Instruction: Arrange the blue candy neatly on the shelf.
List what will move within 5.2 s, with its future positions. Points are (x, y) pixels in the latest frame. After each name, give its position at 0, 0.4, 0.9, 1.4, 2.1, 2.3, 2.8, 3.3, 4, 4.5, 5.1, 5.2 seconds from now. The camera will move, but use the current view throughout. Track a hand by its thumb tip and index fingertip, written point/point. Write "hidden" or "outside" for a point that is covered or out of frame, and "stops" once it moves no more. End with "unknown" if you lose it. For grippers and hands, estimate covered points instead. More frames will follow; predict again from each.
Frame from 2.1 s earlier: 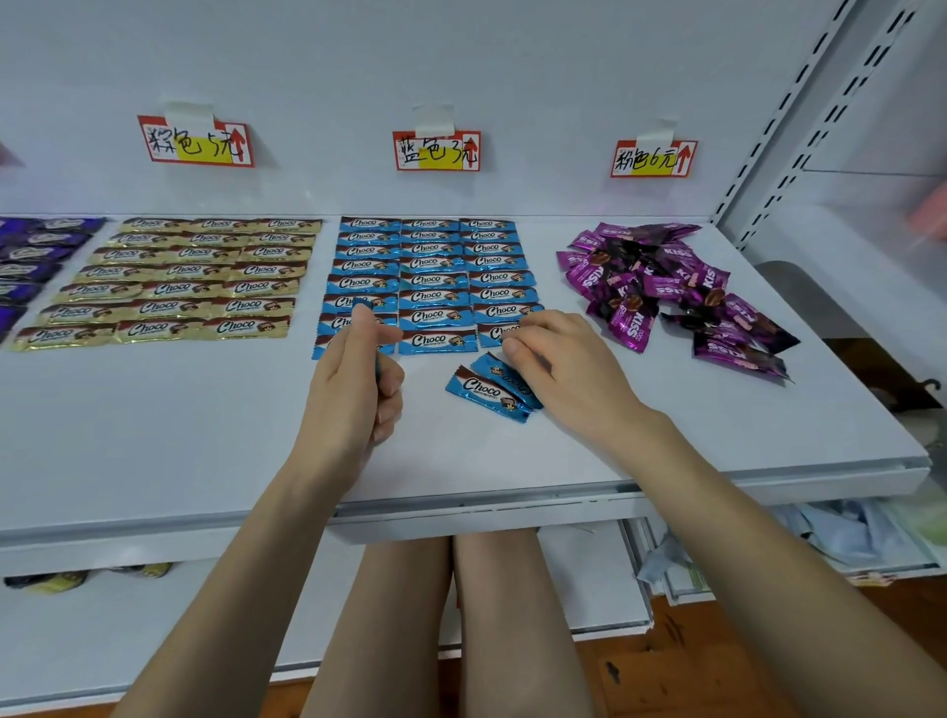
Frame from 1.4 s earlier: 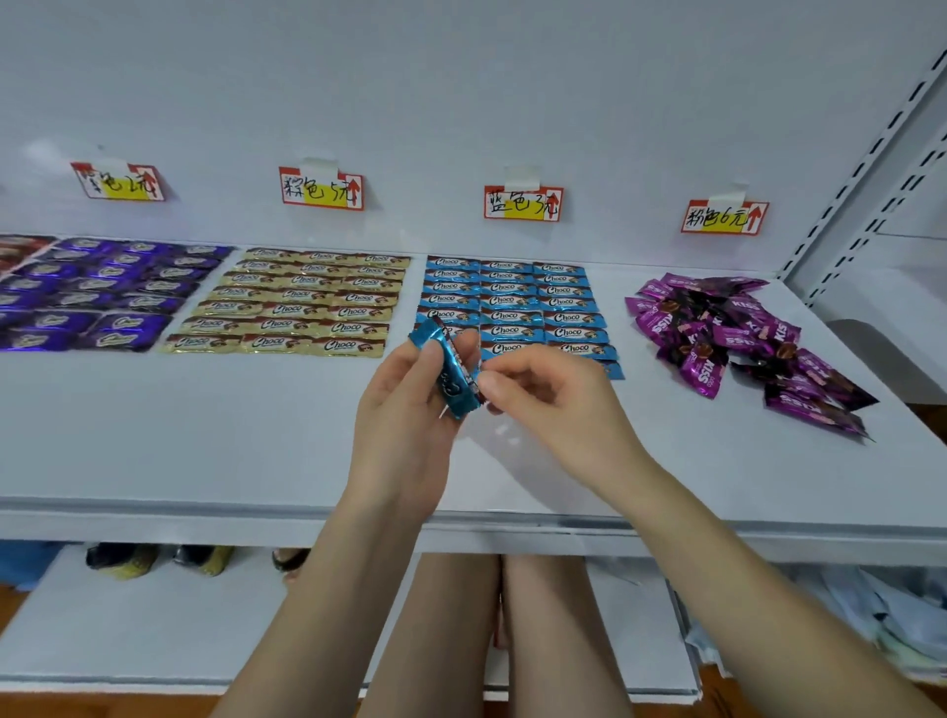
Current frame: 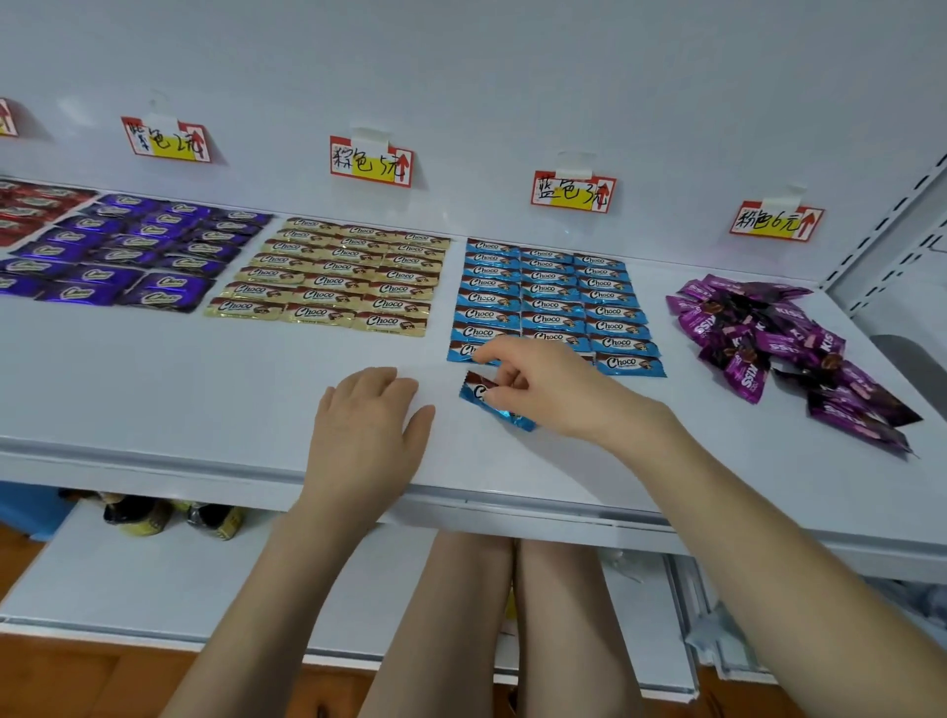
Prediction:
blue Choco candy packet: (496, 401) (485, 384) (480, 376) stops
blue Choco candy packet: (610, 418) (610, 418) (610, 418) (610, 418) (599, 417) (598, 408) (579, 392) (560, 410) (509, 425) (486, 426) (500, 423) (502, 422)
blue Choco candy packet: (629, 406) (629, 406) (629, 406) (629, 406) (620, 420) (610, 404) (607, 413) (645, 387) (592, 408) (566, 389) (558, 382) (559, 382)
left hand: (423, 397)/(408, 374) (418, 403)/(406, 378) (418, 403)/(406, 378) (419, 405)/(407, 379) (427, 406)/(419, 386) (507, 408)/(504, 392) (595, 393)/(585, 377) (583, 409)/(585, 388) (527, 398)/(520, 388) (472, 378)/(491, 381) (487, 393)/(485, 388) (490, 393)/(488, 388)
right hand: (478, 389)/(464, 361) (475, 406)/(473, 393) (476, 397)/(472, 379) (474, 394)/(467, 375) (603, 419)/(607, 411) (621, 398)/(619, 404) (609, 416)/(588, 398) (643, 372)/(655, 362) (603, 404)/(608, 396) (563, 407)/(561, 385) (555, 403)/(552, 383) (556, 401)/(550, 381)

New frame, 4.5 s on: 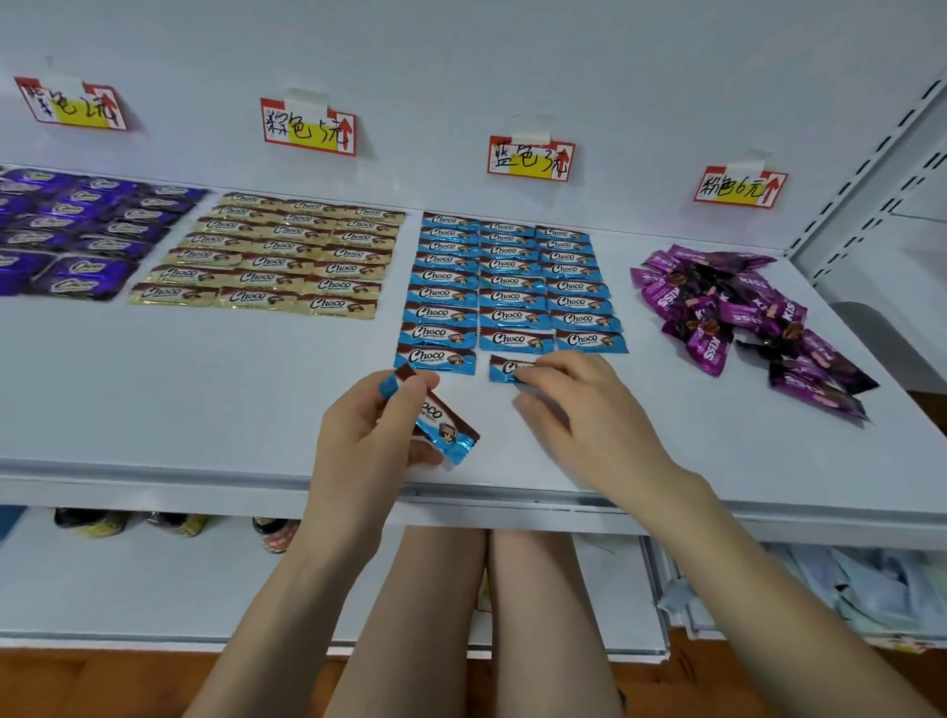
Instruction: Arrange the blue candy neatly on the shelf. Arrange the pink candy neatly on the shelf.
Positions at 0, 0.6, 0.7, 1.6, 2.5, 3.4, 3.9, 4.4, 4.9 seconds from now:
blue Choco candy packet: (432, 415) (449, 410) (451, 409) (629, 390) (598, 366) stops
left hand: (416, 364)/(436, 366) (434, 378)/(431, 373) (437, 378)/(435, 373) (566, 431)/(556, 415) (559, 442)/(550, 426) (555, 439)/(548, 444) (709, 418)/(701, 418) (656, 434)/(633, 445) (635, 444)/(630, 444)
right hand: (520, 389)/(519, 365) (512, 385)/(510, 364) (512, 382)/(508, 362) (637, 402)/(629, 376) (594, 388)/(583, 361) (710, 387)/(695, 372) (900, 435)/(874, 424) (669, 342)/(649, 330) (631, 357)/(603, 353)

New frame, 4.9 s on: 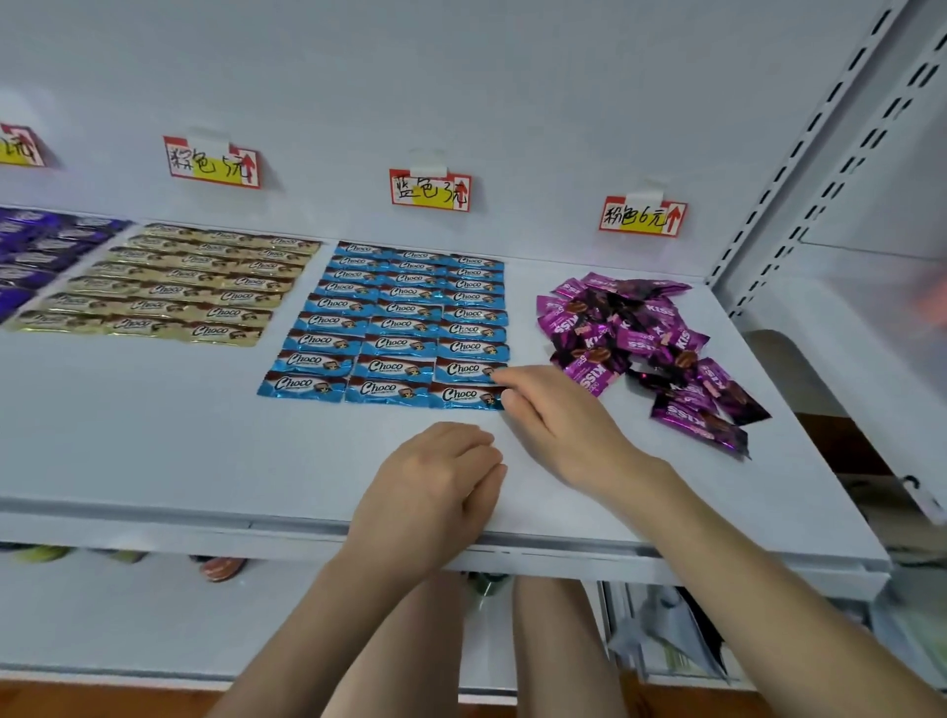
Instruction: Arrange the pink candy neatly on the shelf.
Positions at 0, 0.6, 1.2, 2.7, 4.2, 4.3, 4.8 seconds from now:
left hand: (492, 475)/(488, 475) (480, 466)/(474, 469) (412, 401)/(408, 359) (411, 401)/(415, 369) (627, 415)/(611, 375) (631, 380)/(608, 338) (637, 333)/(612, 305)
right hand: (501, 385)/(483, 381) (503, 389)/(489, 370) (469, 405)/(462, 372) (467, 408)/(457, 379) (764, 435)/(758, 400) (724, 410)/(731, 367) (644, 378)/(665, 328)

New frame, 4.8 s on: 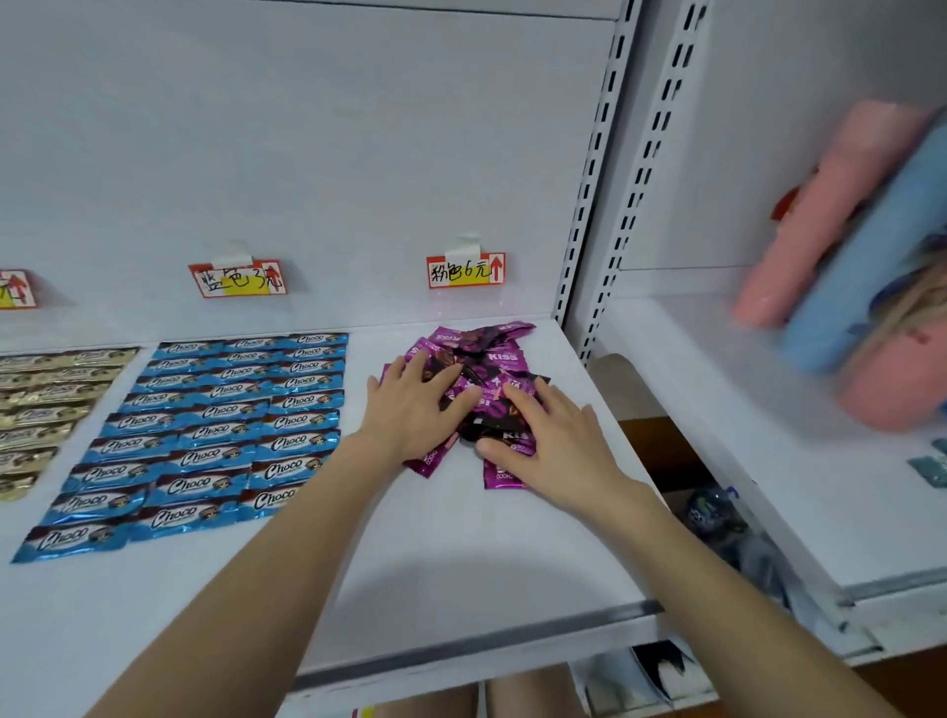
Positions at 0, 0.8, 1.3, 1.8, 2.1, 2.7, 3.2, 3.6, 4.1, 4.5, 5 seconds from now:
pile of pink KISS candy packets: (476, 407) (486, 498) (475, 495) stops
pink KISS candy packet: (496, 357) (496, 357) (501, 354) (498, 362) (501, 374) (436, 350) (401, 397) (411, 340) (394, 324) (416, 358) (395, 335)
pink KISS candy packet: (500, 332) (500, 332) (512, 329) (513, 352) (514, 363) (431, 284) (343, 347) (359, 334) (289, 313) (264, 324) (277, 342)
pink KISS candy packet: hidden hidden hidden hidden hidden (390, 338) (308, 432) (326, 409) (264, 371) (241, 376) (252, 388)
pink KISS candy packet: hidden hidden hidden hidden hidden hidden (386, 462) (391, 440) (321, 400) (310, 396) (316, 409)
left hand: (474, 388)/(456, 360) (472, 449)/(457, 425) (518, 365)/(500, 326) (485, 358)/(489, 345) (493, 373)/(493, 351) (419, 340)/(419, 312) (385, 416)/(369, 385) (385, 394)/(363, 363) (317, 347)/(301, 332) (281, 350)/(273, 339) (286, 359)/(279, 355)
right hand: (476, 440)/(501, 377) (504, 536)/(511, 444) (488, 518)/(493, 436) (484, 517)/(492, 440) (487, 518)/(490, 438) (491, 517)/(488, 440) (403, 397)/(409, 406) (421, 344)/(415, 345) (402, 270)/(404, 309) (417, 341)/(416, 323) (388, 349)/(387, 328)

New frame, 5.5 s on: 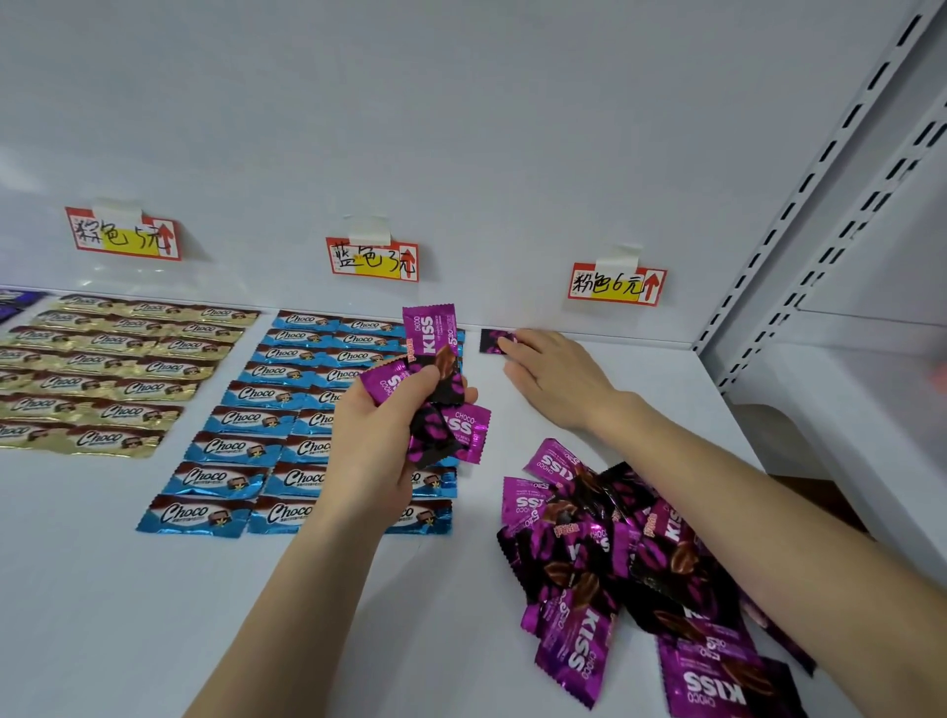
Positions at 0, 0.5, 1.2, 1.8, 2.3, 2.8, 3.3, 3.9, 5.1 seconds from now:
pink KISS candy packet: (432, 345) (511, 356) (607, 353) (586, 345) (584, 346) hidden hidden (587, 347) (587, 347)
pink KISS candy packet: (397, 391) (453, 414) (497, 383) (493, 381) (505, 381) (553, 384) (605, 368) (660, 367) (656, 354)
pink KISS candy packet: (457, 431) (498, 459) (533, 412) (507, 420) (511, 421) (529, 437) (537, 403) (546, 403) (546, 412)
left hand: (436, 364)/(428, 358) (500, 395)/(497, 379) (510, 372)/(520, 360) (494, 371)/(493, 364) (504, 373)/(502, 362) (536, 368)/(537, 352) (551, 388)/(578, 362) (533, 374)/(534, 356) (508, 380)/(533, 366)
right hand: (510, 356)/(501, 333) (514, 338)/(518, 332) (644, 353)/(660, 349) (596, 361)/(591, 347) (594, 361)/(584, 344) (538, 382)/(539, 350) (588, 345)/(589, 358) (682, 367)/(671, 354) (667, 329)/(649, 345)

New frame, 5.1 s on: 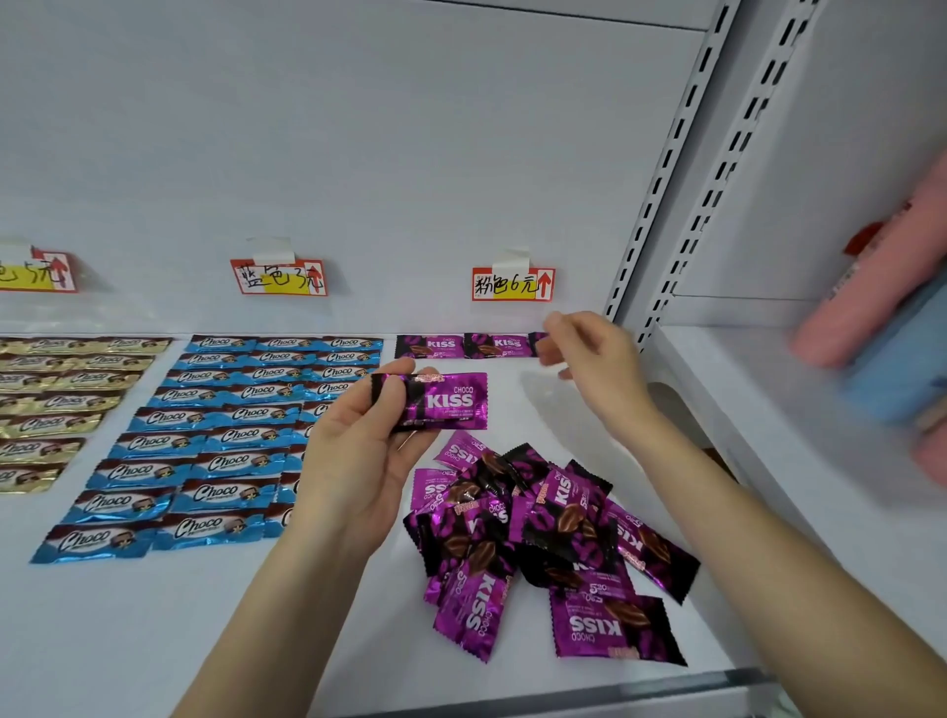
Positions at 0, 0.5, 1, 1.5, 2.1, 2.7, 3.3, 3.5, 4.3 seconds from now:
pile of pink KISS candy packets: (533, 536) (533, 536) (533, 536) (533, 536) (533, 536) (535, 545) (544, 533) (550, 532) (562, 543)
pink KISS candy packet: (431, 400) (435, 418) (444, 381) (429, 375) (427, 368) (433, 373) stops
handful of pink KISS candy packets: hidden hidden hidden hidden hidden hidden (487, 491) (493, 481) (469, 448)
left hand: (397, 374)/(419, 359) (397, 414)/(395, 388) (432, 480)/(430, 462) (473, 543)/(475, 499) (477, 538)/(478, 492) (531, 627)/(475, 442) (526, 560)/(495, 435) (523, 562)/(496, 428) (486, 494)/(460, 459)
right hand: (546, 319)/(535, 335) (472, 437)/(465, 428) (454, 390)/(451, 374) (442, 380)/(437, 376) (441, 372)/(445, 378) (587, 512)/(575, 455) (562, 644)/(559, 507) (565, 639)/(555, 502) (564, 643)/(552, 510)

